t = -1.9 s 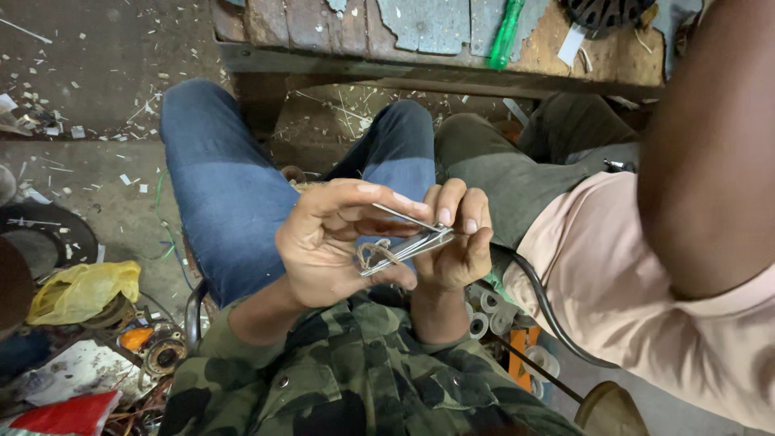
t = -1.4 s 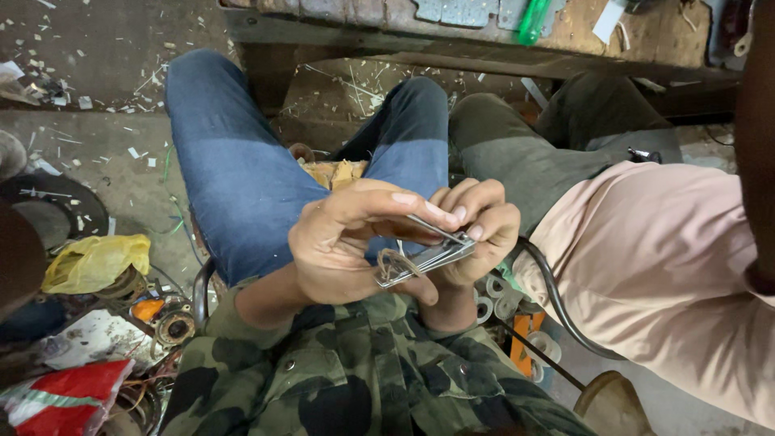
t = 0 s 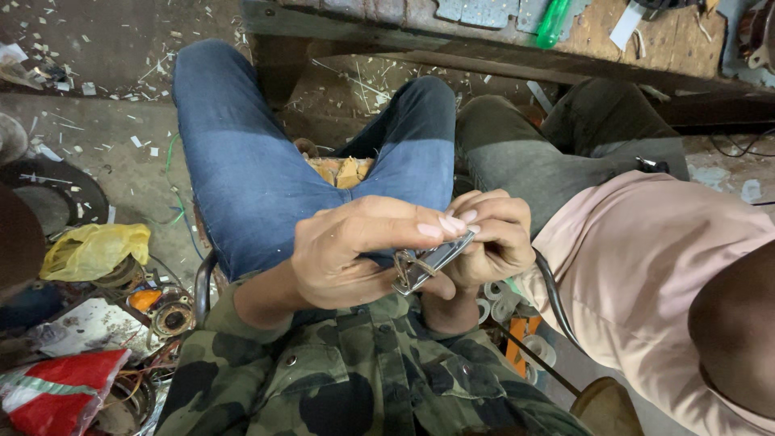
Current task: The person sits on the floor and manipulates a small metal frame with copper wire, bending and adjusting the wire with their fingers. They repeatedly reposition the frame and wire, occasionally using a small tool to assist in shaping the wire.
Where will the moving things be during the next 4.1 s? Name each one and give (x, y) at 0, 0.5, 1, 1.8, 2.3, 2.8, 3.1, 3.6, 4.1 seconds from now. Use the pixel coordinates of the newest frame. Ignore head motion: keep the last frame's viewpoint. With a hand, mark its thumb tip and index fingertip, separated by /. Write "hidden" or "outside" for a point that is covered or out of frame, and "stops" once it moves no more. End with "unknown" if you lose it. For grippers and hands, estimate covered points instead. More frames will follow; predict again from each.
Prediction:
silver nail clipper with string loop: (437, 260) (437, 259) (440, 258) (434, 233) (436, 246) (438, 248) (435, 247) (439, 245) (435, 224)
left hand: (447, 293)/(433, 228) (447, 294)/(427, 240) (446, 288)/(425, 253) (433, 265)/(403, 172) (437, 278)/(423, 188) (449, 282)/(432, 208) (447, 281)/(429, 217) (447, 273)/(422, 243) (443, 258)/(408, 195)
right hand: (459, 234)/(469, 226) (463, 246)/(467, 225) (467, 240)/(470, 225) (489, 224)/(506, 201) (478, 233)/(515, 228) (474, 232)/(517, 236) (471, 228)/(515, 230) (474, 222)/(517, 222) (477, 203)/(516, 203)

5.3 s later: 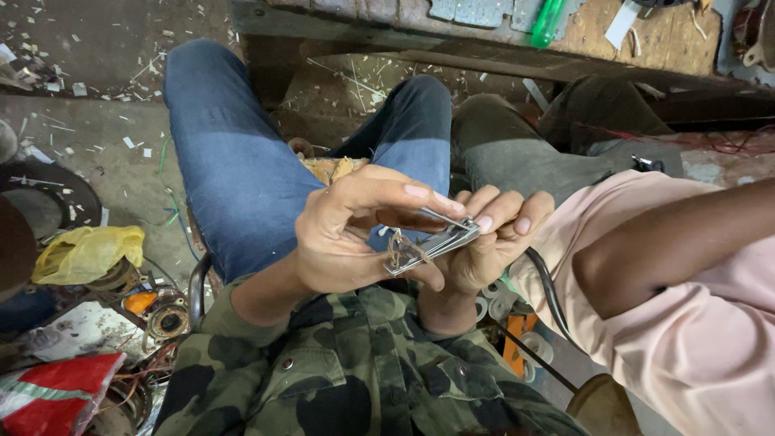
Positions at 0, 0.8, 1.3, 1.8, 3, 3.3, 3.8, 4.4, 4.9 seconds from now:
left hand: (431, 277)/(415, 191) (428, 268)/(416, 197) (434, 281)/(409, 218) (434, 278)/(407, 221) (435, 283)/(416, 193) (435, 276)/(422, 198) (440, 284)/(426, 199) (438, 277)/(423, 204) (438, 276)/(421, 215)
right hand: (486, 234)/(515, 222) (481, 230)/(510, 221) (479, 230)/(509, 223) (478, 229)/(510, 223) (503, 234)/(516, 217) (501, 239)/(515, 220) stops

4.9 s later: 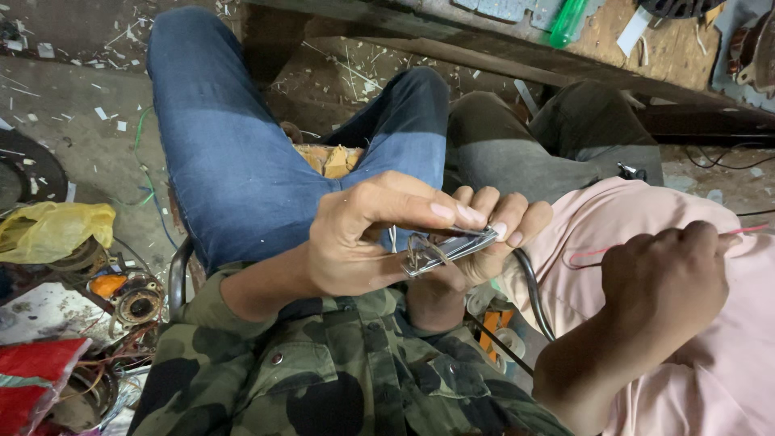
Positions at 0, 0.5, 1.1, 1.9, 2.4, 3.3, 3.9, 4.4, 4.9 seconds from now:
silver nail clipper with string loop: (451, 249) (453, 253) (451, 231) (451, 241) (455, 256) stops
left hand: (451, 275)/(442, 213) (445, 279)/(431, 235) (454, 258)/(421, 212) (447, 265)/(426, 181) (449, 291)/(438, 197) (458, 297)/(452, 231) (454, 295)/(445, 246) stops
right hand: (506, 242)/(514, 237) (500, 249)/(513, 240) (498, 226)/(508, 224) (526, 238)/(524, 209) (515, 246)/(527, 226) (510, 253)/(530, 236) (502, 251)/(531, 238) (498, 246)/(527, 235) (496, 245)/(526, 235)

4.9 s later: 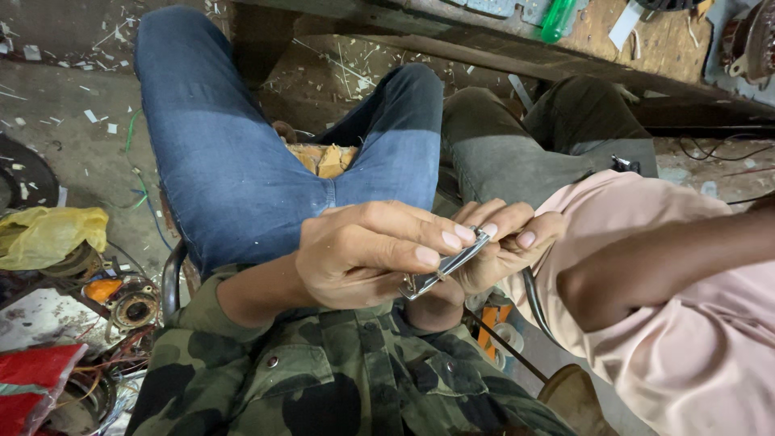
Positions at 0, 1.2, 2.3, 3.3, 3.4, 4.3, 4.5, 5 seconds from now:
silver nail clipper with string loop: (448, 264) (448, 247) (457, 271) (458, 272) (458, 272) (464, 247) (448, 200) (400, 120)
left hand: (443, 297)/(432, 255) (443, 275)/(413, 192) (451, 303)/(444, 229) (436, 299)/(426, 259) (450, 313)/(448, 256) (454, 281)/(429, 237) (444, 234)/(405, 170) (406, 133)/(383, 62)
right hand: (489, 246)/(520, 236) (534, 243)/(526, 201) (510, 260)/(522, 227) (507, 256)/(520, 232) (505, 257)/(519, 236) (508, 243)/(515, 229) (476, 189)/(488, 181) (385, 103)/(392, 93)

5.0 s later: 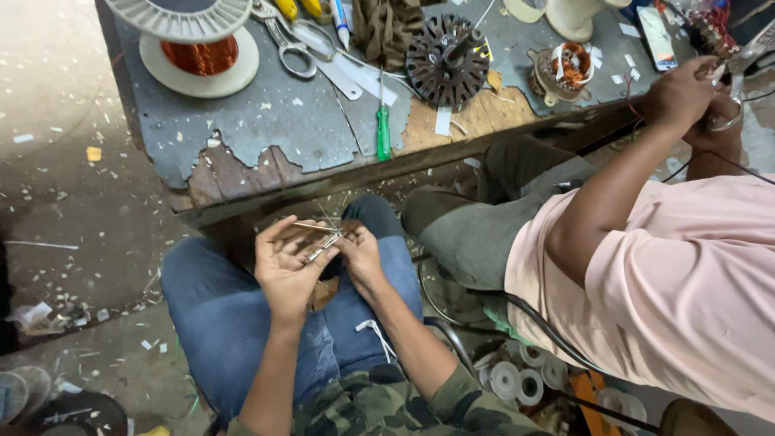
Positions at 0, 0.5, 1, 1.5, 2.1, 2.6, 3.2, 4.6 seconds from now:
silver nail clipper with string loop: (322, 246) (316, 237) (320, 249) (311, 231) (317, 223) (319, 226) (312, 236) hidden
left hand: (332, 252)/(292, 218) (331, 237)/(310, 217) (322, 235)/(292, 219) (314, 225)/(292, 214) (317, 220)/(294, 222) (318, 222)/(287, 219) (316, 224)/(288, 214) (299, 236)/(284, 217)
right hand: (337, 237)/(339, 228) (344, 229)/(340, 222) (342, 228)/(337, 229) (324, 235)/(319, 235) (322, 229)/(320, 228) (330, 224)/(327, 222) (328, 224)/(327, 221) (327, 251)/(336, 233)

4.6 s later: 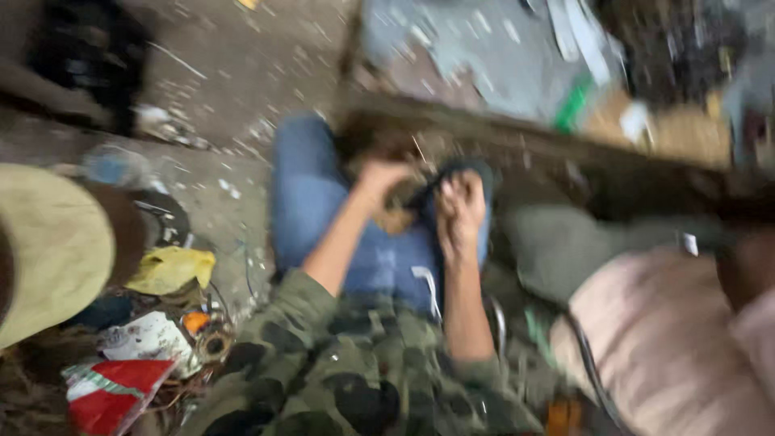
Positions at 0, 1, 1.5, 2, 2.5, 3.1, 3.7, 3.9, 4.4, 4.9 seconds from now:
left hand: (425, 164)/(419, 138) (452, 307)/(455, 231) (453, 298)/(458, 233) (460, 305)/(462, 240) (467, 308)/(465, 246) (467, 306)/(464, 246) (472, 306)/(461, 264) (471, 304)/(462, 269) (469, 292)/(455, 256) (458, 312)/(454, 237)
right hand: (445, 191)/(461, 179) (497, 267)/(553, 270) (491, 275)/(546, 283) (491, 274)/(542, 290) (494, 268)/(546, 284) (490, 268)/(538, 291) (486, 270)/(529, 295) (490, 271)/(530, 295) (498, 259)/(538, 283) (508, 273)/(555, 288)

